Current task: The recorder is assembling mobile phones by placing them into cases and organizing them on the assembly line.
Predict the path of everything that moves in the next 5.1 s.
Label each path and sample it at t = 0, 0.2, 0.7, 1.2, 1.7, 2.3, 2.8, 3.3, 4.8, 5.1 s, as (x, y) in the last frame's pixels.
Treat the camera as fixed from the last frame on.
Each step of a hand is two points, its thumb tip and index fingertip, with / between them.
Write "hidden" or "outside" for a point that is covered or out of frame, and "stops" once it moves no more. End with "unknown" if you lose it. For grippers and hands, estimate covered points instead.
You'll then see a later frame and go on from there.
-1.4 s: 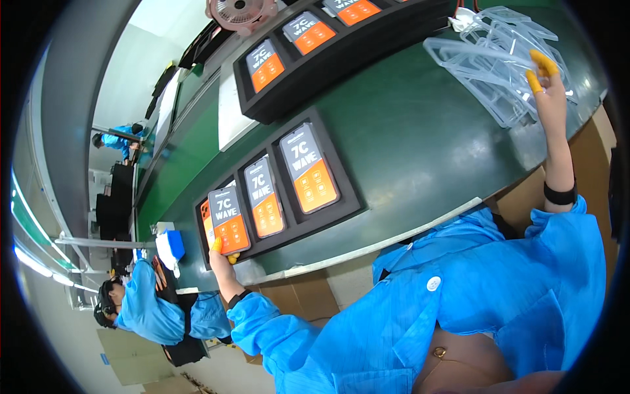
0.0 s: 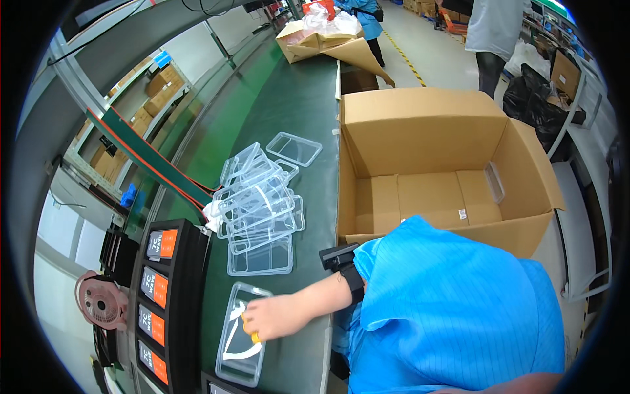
orange smartphone with 7C WAVE screen film: hidden hidden outside (248, 381) (264, 318) (257, 314) (297, 367) (302, 351) (287, 363) (286, 363)
clear plastic phone case: (244, 333) (247, 297) (225, 290) (291, 353) (291, 363) (281, 360) (287, 347) (301, 355) (284, 363) (283, 363)
clear plastic phone case: (243, 336) (242, 306) (231, 310) stops
left hand: outside outside outside outside/(256, 393) (297, 366)/(270, 362) (309, 370)/(293, 358) (318, 375)/(270, 374) (322, 377)/(263, 382) (297, 379)/(276, 379) (289, 379)/(278, 379)
right hand: (267, 335)/(264, 337) (261, 310)/(256, 305) (244, 293)/(242, 283) (281, 369)/(266, 349) (266, 294)/(254, 295) (263, 301)/(251, 294) (311, 352)/(297, 353) (331, 346)/(278, 335) (300, 364)/(273, 340) (298, 366)/(275, 340)

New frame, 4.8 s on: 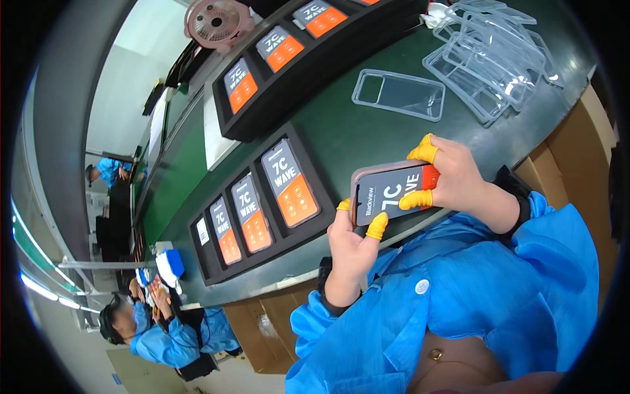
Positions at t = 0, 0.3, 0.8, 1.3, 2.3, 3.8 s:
orange smartphone with 7C WAVE screen film: (396, 191) (395, 190) (388, 193) (382, 192) (373, 223) (191, 244)
clear plastic phone case: (396, 189) (395, 188) (386, 191) (380, 191) (373, 223) (191, 244)
left hand: (386, 215)/(365, 195) (380, 208)/(366, 196) (419, 239)/(405, 203) (399, 236)/(399, 217) (358, 240)/(356, 220) (187, 264)/(191, 259)
right hand: (408, 205)/(415, 159) (406, 206)/(417, 161) (401, 221)/(394, 187) (382, 227)/(373, 186) (353, 254)/(345, 222) (431, 129)/(421, 111)

